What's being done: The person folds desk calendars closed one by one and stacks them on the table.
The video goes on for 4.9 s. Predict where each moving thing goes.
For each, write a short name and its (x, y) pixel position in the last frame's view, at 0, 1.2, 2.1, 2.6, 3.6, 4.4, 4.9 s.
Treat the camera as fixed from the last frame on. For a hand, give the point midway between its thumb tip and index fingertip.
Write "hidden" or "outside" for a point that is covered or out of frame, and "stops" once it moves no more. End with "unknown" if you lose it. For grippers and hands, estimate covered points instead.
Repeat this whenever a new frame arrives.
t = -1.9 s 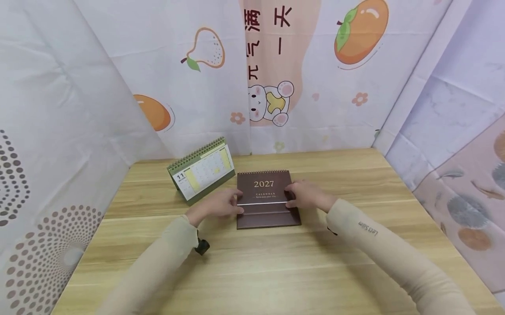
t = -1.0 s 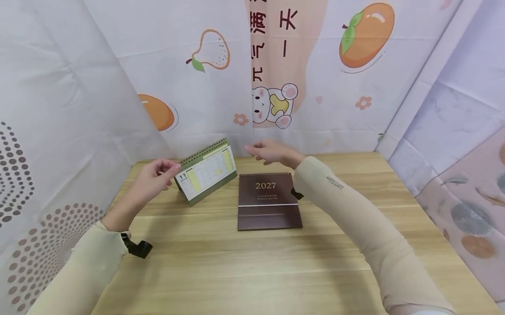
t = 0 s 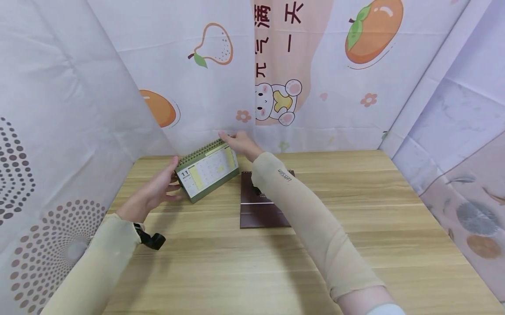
left hand: (174, 163) (179, 163) (179, 160) (176, 156) (167, 154) stops

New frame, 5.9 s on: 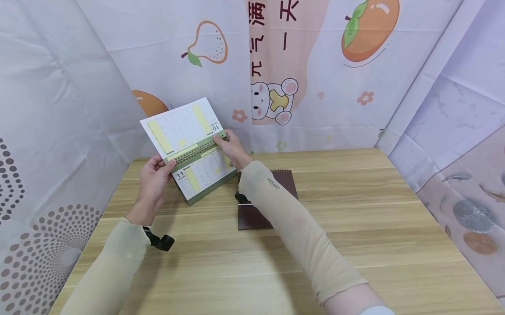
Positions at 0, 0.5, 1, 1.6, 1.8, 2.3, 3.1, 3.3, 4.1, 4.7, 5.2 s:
green spiral-bound desk calendar: (199, 161) (198, 160) (199, 160) (200, 161) (200, 161) (202, 167) (203, 167) (204, 167) (206, 165) (209, 168) (209, 170)
left hand: (168, 157) (168, 157) (169, 157) (167, 156) (162, 153) (157, 158) (176, 178) (181, 185) (186, 193) (188, 198) (189, 202)
right hand: (212, 134) (212, 135) (214, 134) (218, 128) (218, 125) (226, 120) (229, 130) (230, 134) (233, 140) (236, 148) (236, 154)

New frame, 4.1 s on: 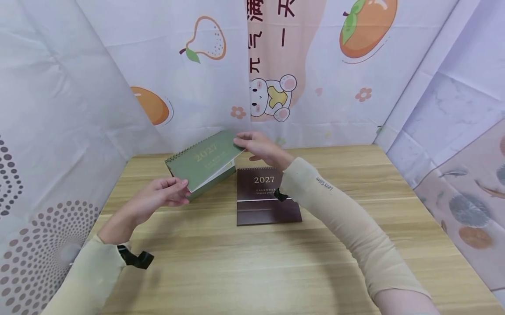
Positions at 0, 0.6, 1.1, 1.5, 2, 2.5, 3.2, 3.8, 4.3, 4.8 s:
green spiral-bound desk calendar: (204, 162) (207, 164) (207, 166) (208, 167) (206, 169) (204, 168) (202, 167) (202, 167) (200, 167) (191, 173)
left hand: (185, 189) (186, 194) (188, 199) (188, 200) (189, 200) (186, 202) (180, 204) (178, 193) (181, 196) (171, 203)
right hand: (231, 137) (234, 145) (235, 151) (234, 156) (232, 158) (229, 159) (231, 156) (227, 158) (226, 162) (220, 170)

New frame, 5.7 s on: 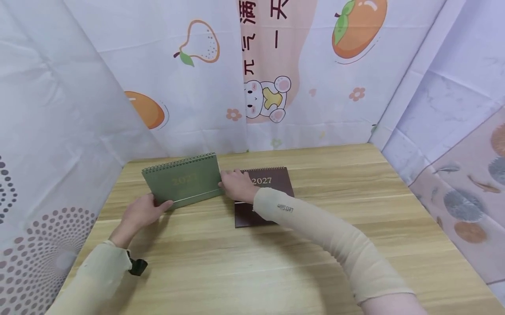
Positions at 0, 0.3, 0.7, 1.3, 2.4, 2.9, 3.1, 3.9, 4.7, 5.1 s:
green spiral-bound desk calendar: (184, 181) (188, 179) (202, 176) (244, 170) (262, 169) (259, 170) (259, 170) (258, 172) (261, 182) (263, 182)
left hand: (160, 208) (162, 205) (171, 203) (210, 200) (227, 193) (229, 185) (230, 182) stops
right hand: (218, 183) (223, 183) (237, 184) (278, 181) (292, 177) (290, 175) (290, 175) (287, 163) (287, 169) (288, 170)

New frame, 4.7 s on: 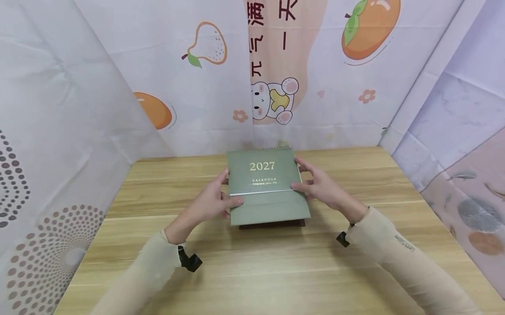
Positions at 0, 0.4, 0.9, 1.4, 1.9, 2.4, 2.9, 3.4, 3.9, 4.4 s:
green spiral-bound desk calendar: (266, 185) (268, 185) (268, 187) (269, 192) (269, 195) stops
left hand: (237, 183) (238, 184) (239, 185) (245, 193) (243, 195) (244, 196) (246, 199) (249, 207) stops
right hand: (292, 172) (294, 172) (293, 177) (292, 184) (289, 187) (290, 188) (290, 189) (287, 202) stops

